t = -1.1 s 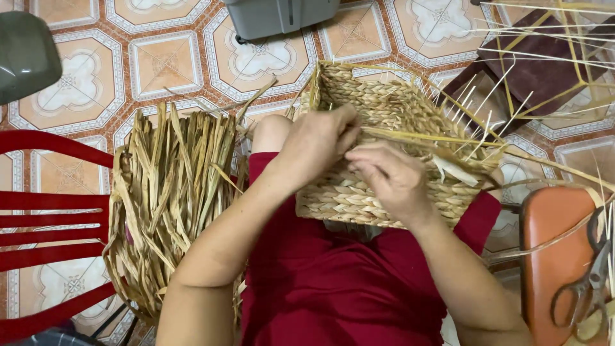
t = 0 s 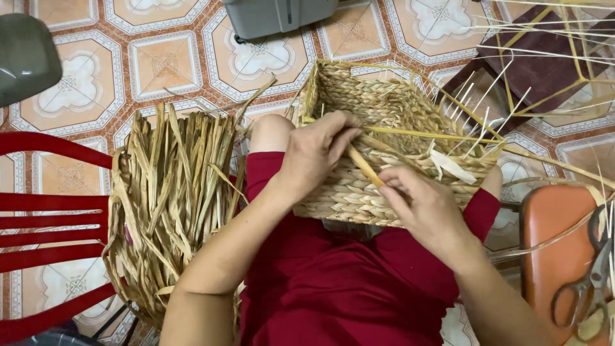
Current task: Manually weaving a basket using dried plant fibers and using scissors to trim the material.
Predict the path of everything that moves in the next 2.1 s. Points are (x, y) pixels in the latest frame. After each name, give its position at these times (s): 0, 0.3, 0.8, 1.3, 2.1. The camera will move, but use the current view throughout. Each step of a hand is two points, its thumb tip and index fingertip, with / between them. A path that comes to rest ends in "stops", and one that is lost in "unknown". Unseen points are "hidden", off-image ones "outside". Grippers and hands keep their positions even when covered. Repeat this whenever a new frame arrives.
woven basket: (389, 149) (384, 148) (385, 146) (372, 141) (372, 138)
dried plant fiber strand: (375, 176) (448, 143) (418, 201) (397, 174) (391, 162)
left hand: (356, 132)/(353, 120) (364, 141)/(358, 126) (344, 162)/(351, 149) (340, 162)/(344, 147) (338, 167)/(348, 146)
right hand: (384, 191)/(385, 179) (529, 153)/(523, 143) (385, 146)/(383, 139) (362, 143)/(358, 127) (367, 118)/(351, 116)

